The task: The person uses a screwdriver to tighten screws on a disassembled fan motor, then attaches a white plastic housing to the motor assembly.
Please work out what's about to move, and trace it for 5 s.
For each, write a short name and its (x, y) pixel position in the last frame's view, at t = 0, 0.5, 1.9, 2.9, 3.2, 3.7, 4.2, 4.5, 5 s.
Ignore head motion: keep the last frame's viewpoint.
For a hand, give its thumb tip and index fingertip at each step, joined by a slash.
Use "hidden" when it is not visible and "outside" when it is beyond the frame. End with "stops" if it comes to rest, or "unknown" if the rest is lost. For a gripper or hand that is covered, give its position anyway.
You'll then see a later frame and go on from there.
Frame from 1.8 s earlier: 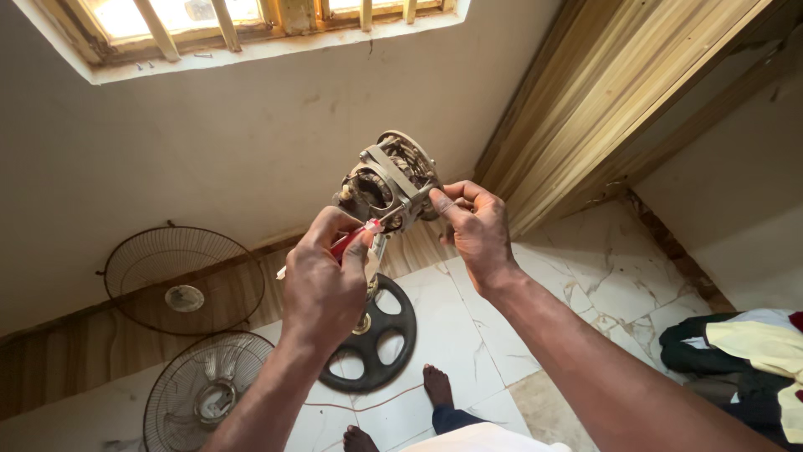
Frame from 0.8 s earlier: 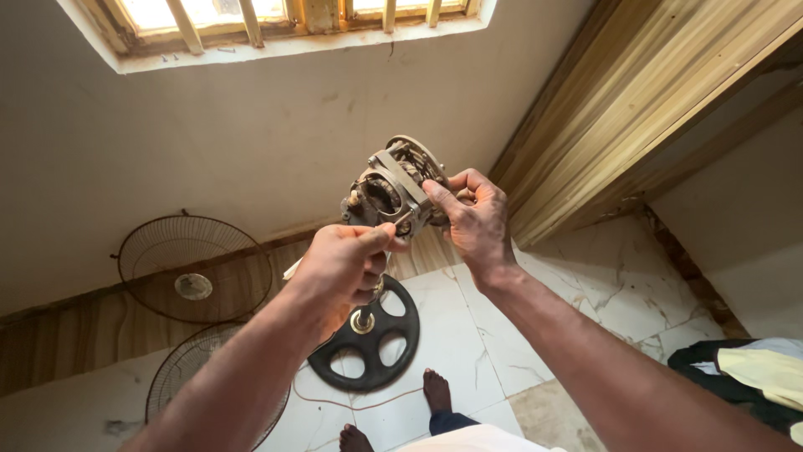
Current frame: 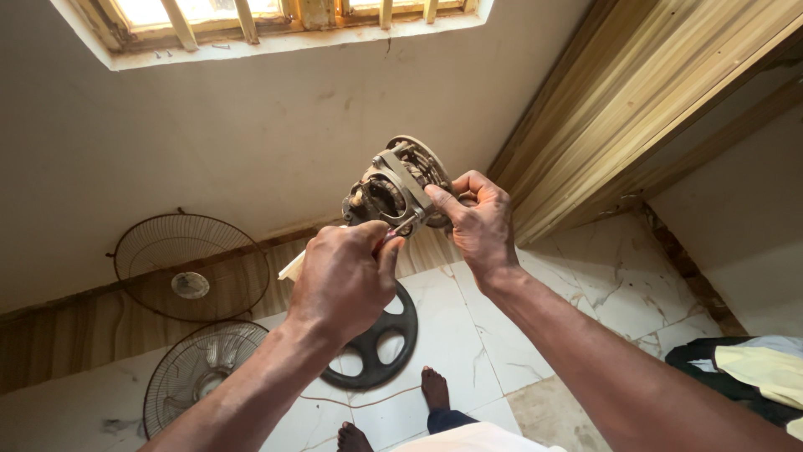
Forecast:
red-handled screwdriver: (390, 234) (390, 235) (392, 186) (180, 220) (159, 251) (230, 250) (281, 217) (289, 223) (290, 223)
metal fan motor assembly: (398, 187) (398, 187) hidden (332, 219) (333, 223) (338, 224) (327, 228) stops
long metal screw: hidden hidden (430, 172) (241, 180) (222, 208) (265, 237) (307, 220) (315, 223) (319, 229)
left hand: (399, 242)/(387, 261) (401, 242)/(384, 257) (422, 193)/(417, 207) (241, 210)/(235, 204) (216, 236)/(216, 230) (255, 251)/(265, 245) (298, 224)/(310, 223) (305, 228)/(313, 233) (310, 233)/(314, 237)
right hand: (432, 187)/(444, 203) (429, 187)/(440, 198) (518, 103)/(406, 112) (315, 231)/(314, 174) (318, 239)/(313, 184) (337, 224)/(320, 189) (330, 234)/(314, 197) stops

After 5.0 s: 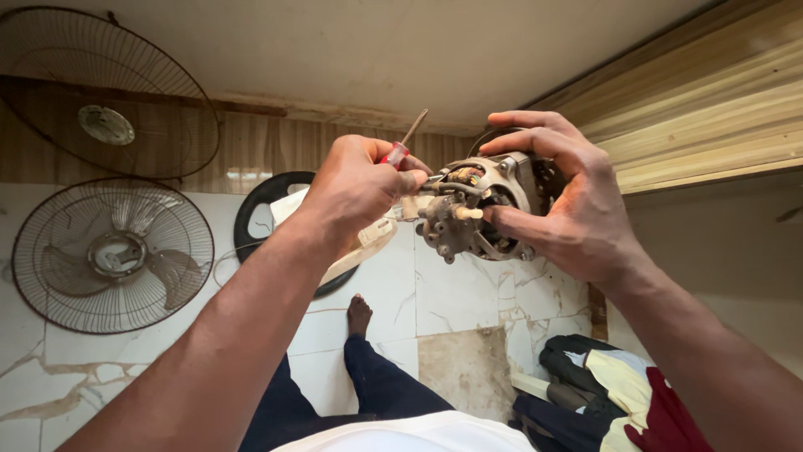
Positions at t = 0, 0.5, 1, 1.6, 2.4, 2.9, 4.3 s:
red-handled screwdriver: (399, 151) (397, 148) (411, 158) (411, 162) (402, 143) (392, 152) (394, 179)
metal fan motor assembly: (487, 206) (492, 207) (496, 203) (496, 190) (496, 183) (492, 186) (486, 188)
long metal screw: (435, 178) (442, 178) (452, 180) (448, 175) (447, 164) (442, 164) (442, 159)
left hand: (423, 178)/(421, 182) (434, 183)/(421, 185) (446, 182)/(427, 192) (438, 182)/(439, 188) (439, 171)/(430, 176) (428, 175)/(428, 173) (387, 172)/(399, 187)
right hand: (492, 216)/(487, 157) (498, 217)/(491, 158) (502, 215)/(493, 154) (507, 210)/(495, 145) (500, 204)/(494, 139) (501, 205)/(491, 139) (492, 198)/(482, 140)

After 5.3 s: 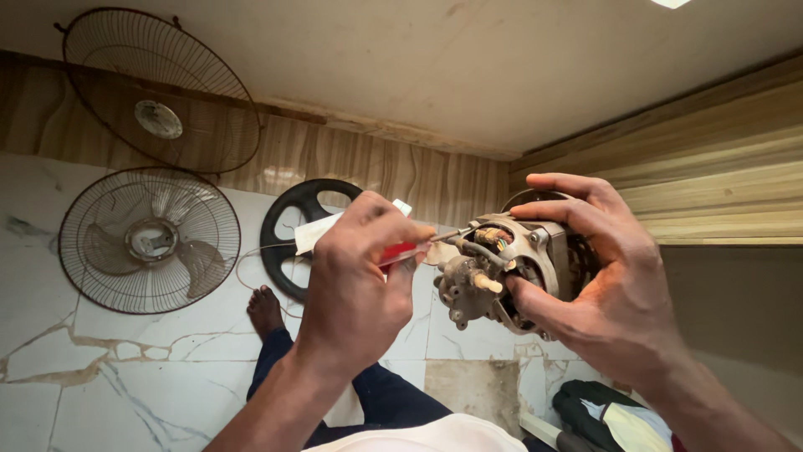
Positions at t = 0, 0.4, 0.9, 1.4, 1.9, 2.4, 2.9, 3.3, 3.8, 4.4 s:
metal fan motor assembly: (509, 267) (516, 269) (521, 283) (523, 282) (529, 285) (535, 287) (533, 288) (534, 287) (532, 286) (525, 285)
left hand: (426, 243)/(432, 228) (415, 224)/(397, 272) (433, 241)/(401, 203) (413, 231)/(412, 245) (412, 237)/(410, 258) (396, 218)/(407, 238) (430, 257)/(425, 241) (422, 240)/(429, 234) (404, 228)/(410, 231) (416, 219)/(397, 219)
right hand: (520, 283)/(519, 218) (530, 281)/(528, 221) (533, 290)/(534, 229) (539, 281)/(541, 224) (539, 283)/(547, 230) (541, 292)/(549, 238) (539, 290)/(549, 237) (544, 292)/(554, 239) (540, 290)/(552, 234) (532, 287)/(546, 231)

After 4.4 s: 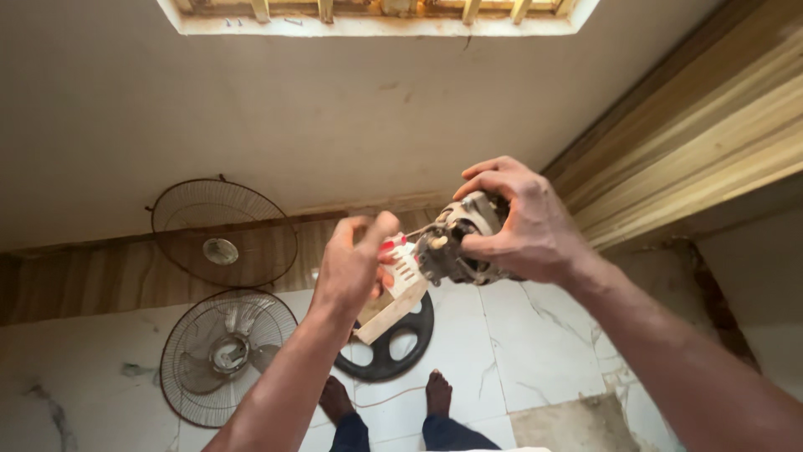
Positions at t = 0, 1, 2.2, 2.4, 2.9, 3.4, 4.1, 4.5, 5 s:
metal fan motor assembly: (464, 241) (474, 235) (476, 236) (473, 236) (470, 235) (471, 232) (481, 237) stops
left hand: (385, 230)/(377, 238) (395, 235)/(395, 254) (385, 229)/(394, 244) (370, 232)/(389, 250) (382, 237)/(390, 245) (360, 234)/(385, 255) (379, 243)/(386, 237) (401, 239)/(396, 238) (385, 237)/(387, 255)
right hand: (466, 239)/(465, 199) (481, 235)/(477, 200) (478, 235)/(478, 204) (479, 234)/(476, 205) (477, 234)/(475, 205) (478, 231)/(475, 200) (477, 229)/(479, 185) (475, 231)/(479, 189) (473, 224)/(479, 190)

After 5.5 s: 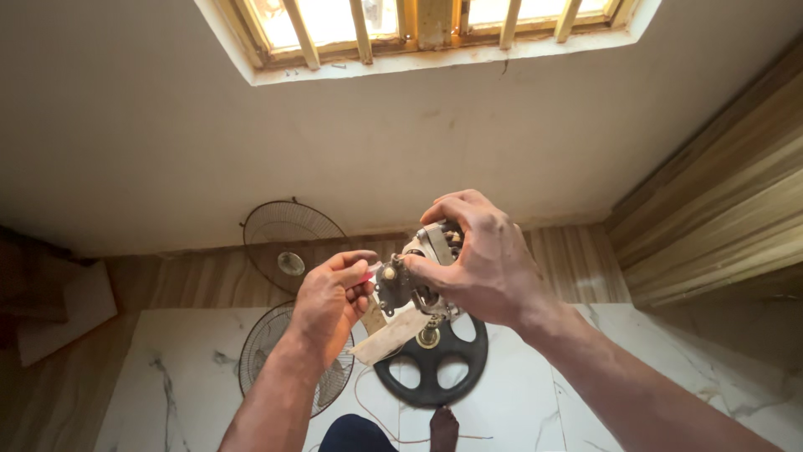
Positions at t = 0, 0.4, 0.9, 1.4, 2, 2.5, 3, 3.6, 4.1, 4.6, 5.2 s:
left hand: (365, 260)/(374, 254) (353, 251)/(371, 270) (356, 255)/(365, 256) (376, 277)/(379, 264) (383, 265)/(379, 258) (377, 267)/(371, 262) (377, 259)/(375, 260) (376, 265)/(374, 258) (380, 260)/(378, 258) (377, 271)/(378, 259) (382, 274)/(382, 257)

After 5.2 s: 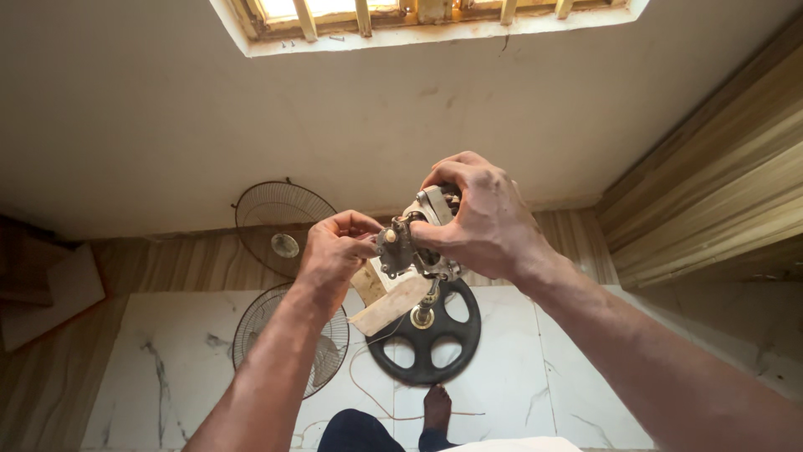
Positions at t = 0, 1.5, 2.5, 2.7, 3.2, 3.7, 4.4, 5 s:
left hand: (380, 247)/(380, 230) (375, 222)/(373, 243) (370, 235)/(374, 247) (384, 239)/(380, 239) (377, 222)/(375, 247) (378, 234)/(383, 228) (379, 232)/(381, 238) (382, 231)/(382, 235)

